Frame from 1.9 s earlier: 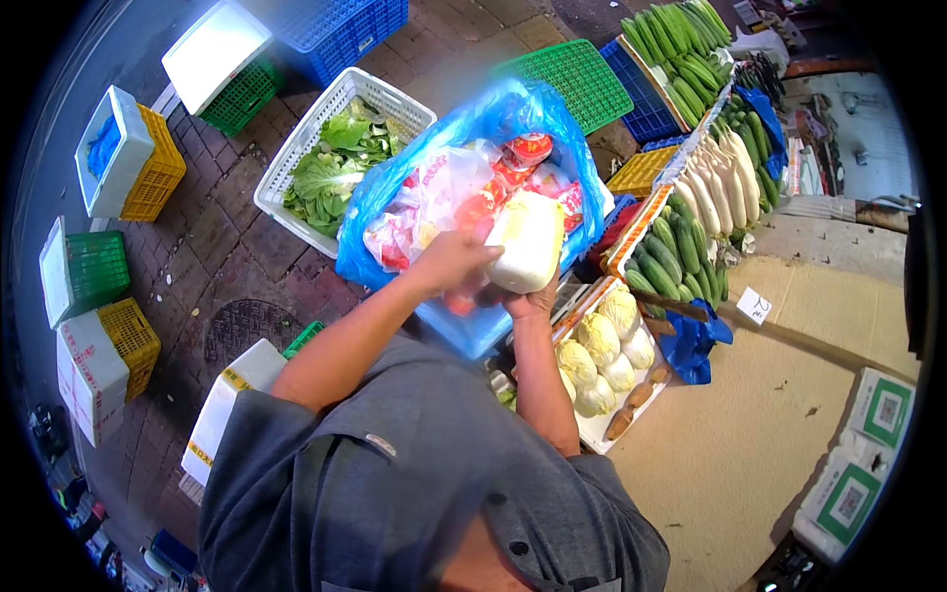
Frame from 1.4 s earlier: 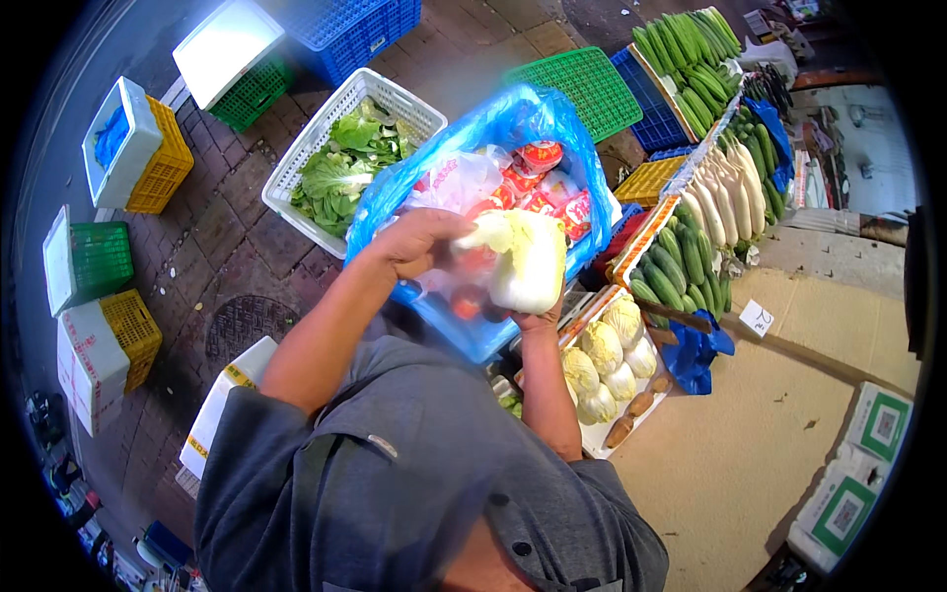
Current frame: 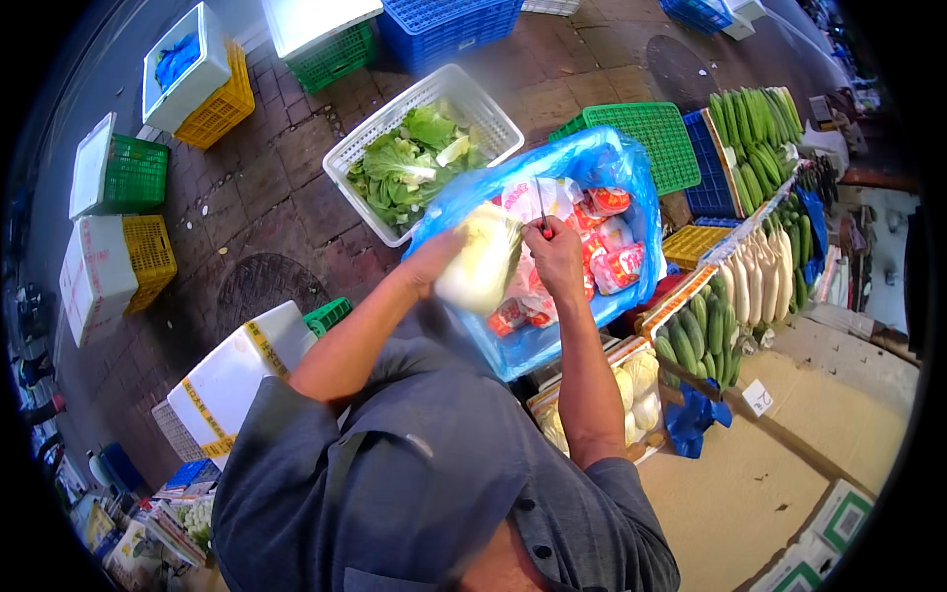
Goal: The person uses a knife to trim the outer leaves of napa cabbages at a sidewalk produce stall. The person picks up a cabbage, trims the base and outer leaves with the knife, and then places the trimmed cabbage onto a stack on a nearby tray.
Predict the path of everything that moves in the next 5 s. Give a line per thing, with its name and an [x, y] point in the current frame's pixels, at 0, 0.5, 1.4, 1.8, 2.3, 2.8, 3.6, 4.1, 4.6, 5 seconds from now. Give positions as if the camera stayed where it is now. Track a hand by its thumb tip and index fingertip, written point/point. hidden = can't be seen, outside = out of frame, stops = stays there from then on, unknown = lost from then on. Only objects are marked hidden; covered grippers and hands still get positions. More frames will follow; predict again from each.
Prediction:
small napa cabbage: [478, 259] [453, 243] [409, 226] [442, 269] [437, 272] [453, 299] [471, 336] stops
knife with red and black handle: [543, 216] [526, 216] [484, 196] [478, 236] [464, 324] [487, 320] [502, 333] [494, 343] [493, 340] [495, 327]
left hand: [467, 230]/[484, 234] [435, 216]/[454, 214] [370, 205]/[405, 198] [406, 242]/[409, 240] [427, 305]/[439, 239] [445, 316]/[469, 264] [460, 350]/[494, 305] [460, 347]/[493, 308] [467, 349]/[497, 311] [471, 352]/[502, 313]
right hand: [524, 228]/[526, 235] [496, 229]/[497, 228] [464, 197]/[467, 187] [460, 239]/[433, 245] [453, 271]/[429, 290] [496, 321]/[496, 305] [513, 340]/[515, 334] [514, 347]/[517, 342] [515, 345]/[517, 341] [519, 337]/[521, 334]

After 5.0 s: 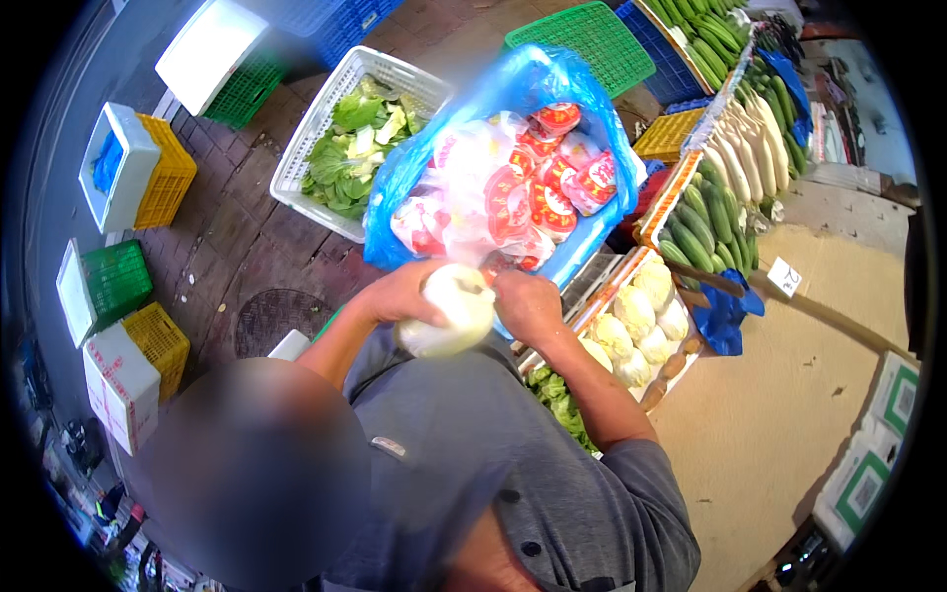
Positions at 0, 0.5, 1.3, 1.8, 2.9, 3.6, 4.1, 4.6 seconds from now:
small napa cabbage: [450, 309] [453, 297] [457, 278] [433, 253] [379, 232] [385, 222] [387, 230] [385, 269]
knife with red and black handle: [476, 290] [486, 285] [533, 244] [489, 273] [431, 261] [440, 233] [457, 225] [489, 176]
right hand: [504, 292]/[507, 288] [507, 295]/[506, 293] [496, 259]/[488, 236] [467, 290]/[469, 283] [417, 268]/[422, 250] [421, 246]/[428, 230] [421, 245]/[428, 249] [462, 202]/[461, 202]

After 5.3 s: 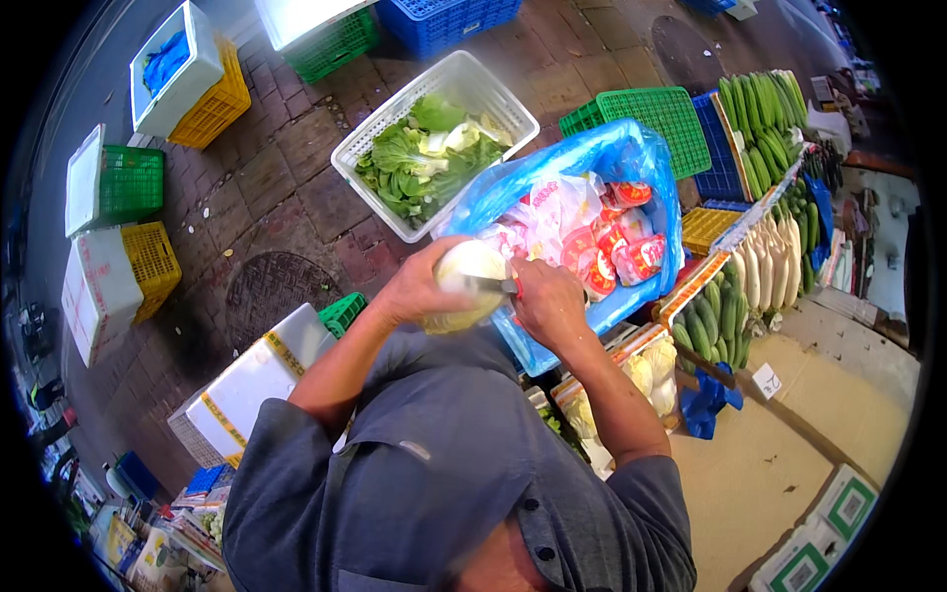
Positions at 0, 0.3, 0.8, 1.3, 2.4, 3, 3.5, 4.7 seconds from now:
small napa cabbage: [465, 284] [466, 288] [506, 284] [641, 360] [572, 437] [573, 441] [585, 444] [601, 444]
knife with red and black handle: [499, 286] [499, 283] [566, 310] [633, 401] [588, 451] [588, 453] [589, 456] [567, 318]
left hand: [471, 307]/[469, 244] [470, 312]/[470, 250] [496, 280]/[503, 231] [658, 366]/[651, 306] [571, 435]/[559, 427] [586, 437]/[580, 424] [598, 451]/[594, 434] [483, 242]/[470, 239]
right hand: [518, 292]/[518, 269] [520, 290]/[521, 278] [539, 312]/[531, 302] [625, 393]/[625, 369] [587, 447]/[582, 442] [587, 446]/[582, 440] [585, 453]/[582, 450] [555, 304]/[543, 309]

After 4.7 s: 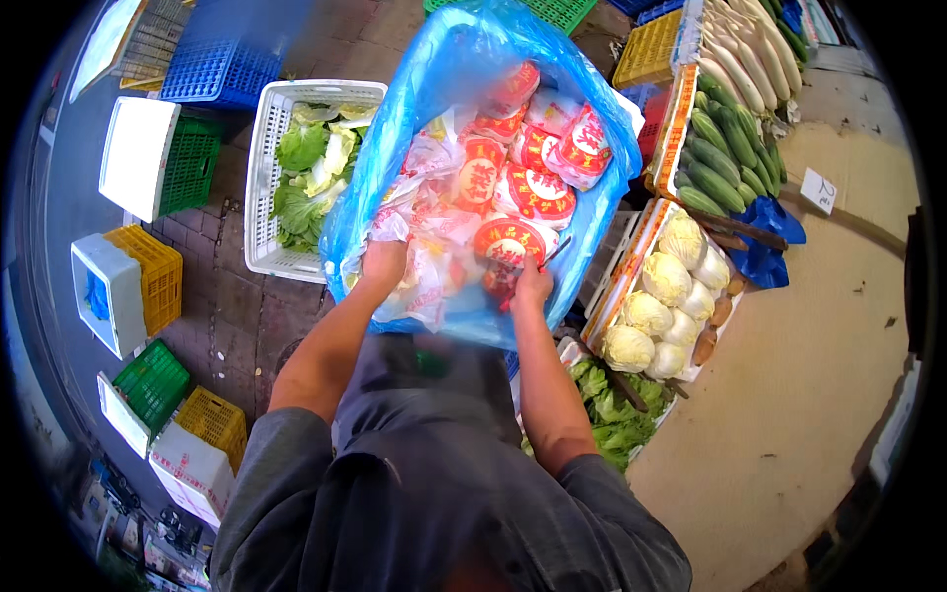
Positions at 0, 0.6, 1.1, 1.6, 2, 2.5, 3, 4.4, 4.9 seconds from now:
knife with red and black handle: [550, 256] [539, 260] [527, 273] [576, 244] [579, 262] hidden hidden [628, 330] hidden
large napa cabbage: [511, 244] [511, 244] [520, 243] [508, 256] [494, 264] [477, 266] [471, 276] [443, 252] [465, 266]
clear plastic wrapper with red print: [511, 244] [511, 244] [520, 243] [507, 256] [492, 267] [474, 273] [466, 284] [483, 293] [490, 292]
left hand: [410, 245]/[398, 250] [443, 255]/[438, 231] [515, 241]/[514, 216] [520, 224]/[518, 229] [487, 236]/[497, 228] [463, 246]/[479, 224] [449, 255]/[479, 231] [392, 231]/[444, 218] [417, 236]/[460, 226]
right hand: [527, 250]/[520, 261] [527, 244]/[528, 253] [519, 268]/[535, 263] [557, 246]/[563, 235] [553, 265]/[558, 240] [509, 299]/[516, 294] [482, 326]/[492, 316] [617, 336]/[618, 322] [581, 305]/[591, 270]

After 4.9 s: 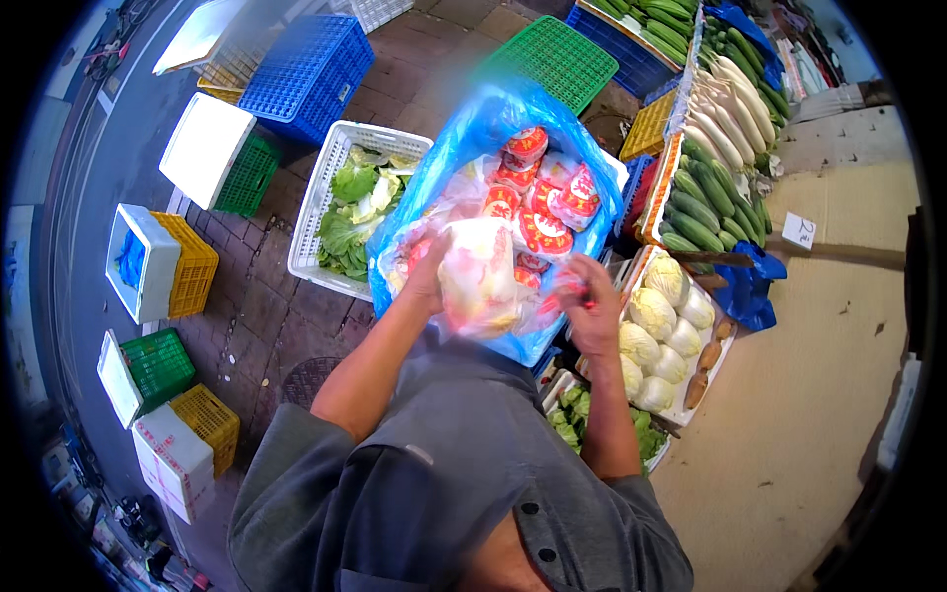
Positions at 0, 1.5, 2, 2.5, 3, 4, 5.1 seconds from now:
knife with red and black handle: hidden hidden hidden hidden [555, 235] [564, 244] [566, 274]
large napa cabbage: [478, 275] [477, 281] [485, 271] [483, 285] [495, 287] [492, 276] [512, 275]
clear plastic wrapper with red print: [496, 296] [493, 276] [486, 291] [484, 300] [492, 312] [495, 304] [460, 256]
left hand: [447, 231]/[477, 235] [458, 255]/[474, 258] [465, 243]/[474, 240] [445, 246]/[469, 247] [474, 250]/[496, 255] [464, 243]/[485, 246] [453, 231]/[466, 235]
right hand: [563, 291]/[571, 264] [525, 236]/[529, 241] [524, 266]/[524, 259] [523, 268]/[526, 263] [528, 249]/[525, 250] [545, 237]/[542, 237] [555, 286]/[532, 262]

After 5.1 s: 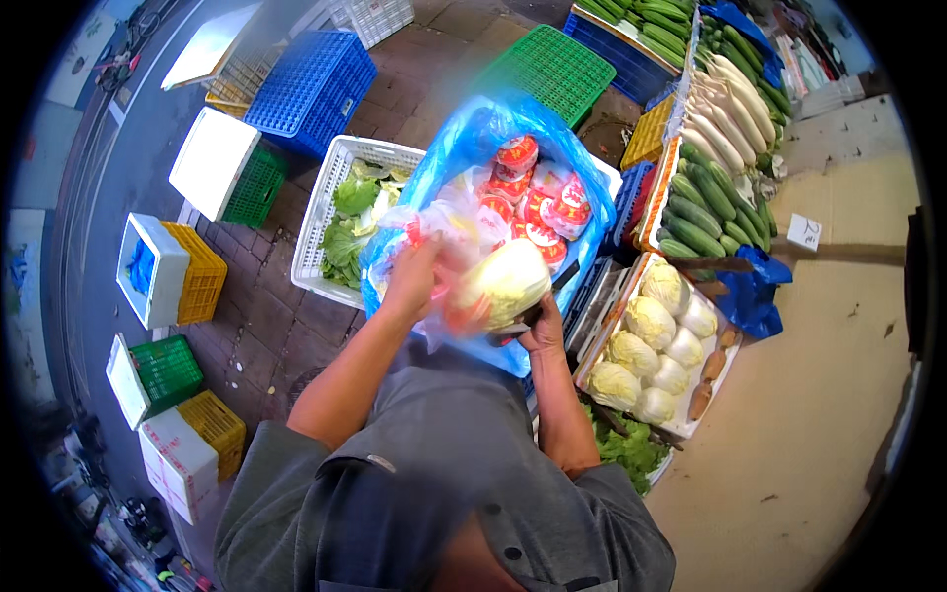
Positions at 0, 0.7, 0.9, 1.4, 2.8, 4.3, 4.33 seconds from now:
knife with red and black handle: [556, 284] [558, 307] [558, 313] [519, 250] [367, 283] [384, 302] [385, 300]
large napa cabbage: [502, 286] [548, 269] [552, 276] [473, 285] [323, 319] [348, 339] [347, 338]
clear plastic wrapper with red print: [447, 266] [438, 280] [456, 270] [424, 265] [405, 302] stops
left hand: [440, 242]/[454, 246] [449, 279]/[436, 275] [453, 253]/[424, 233] [457, 253]/[468, 251] [304, 339]/[319, 280] [331, 355]/[349, 300] [329, 355]/[349, 301]
right hand: [544, 296]/[524, 272] [604, 290]/[579, 263] [600, 288]/[574, 262] [500, 257]/[497, 264] [379, 278]/[364, 265] [395, 298]/[395, 290] [396, 297]/[395, 289]

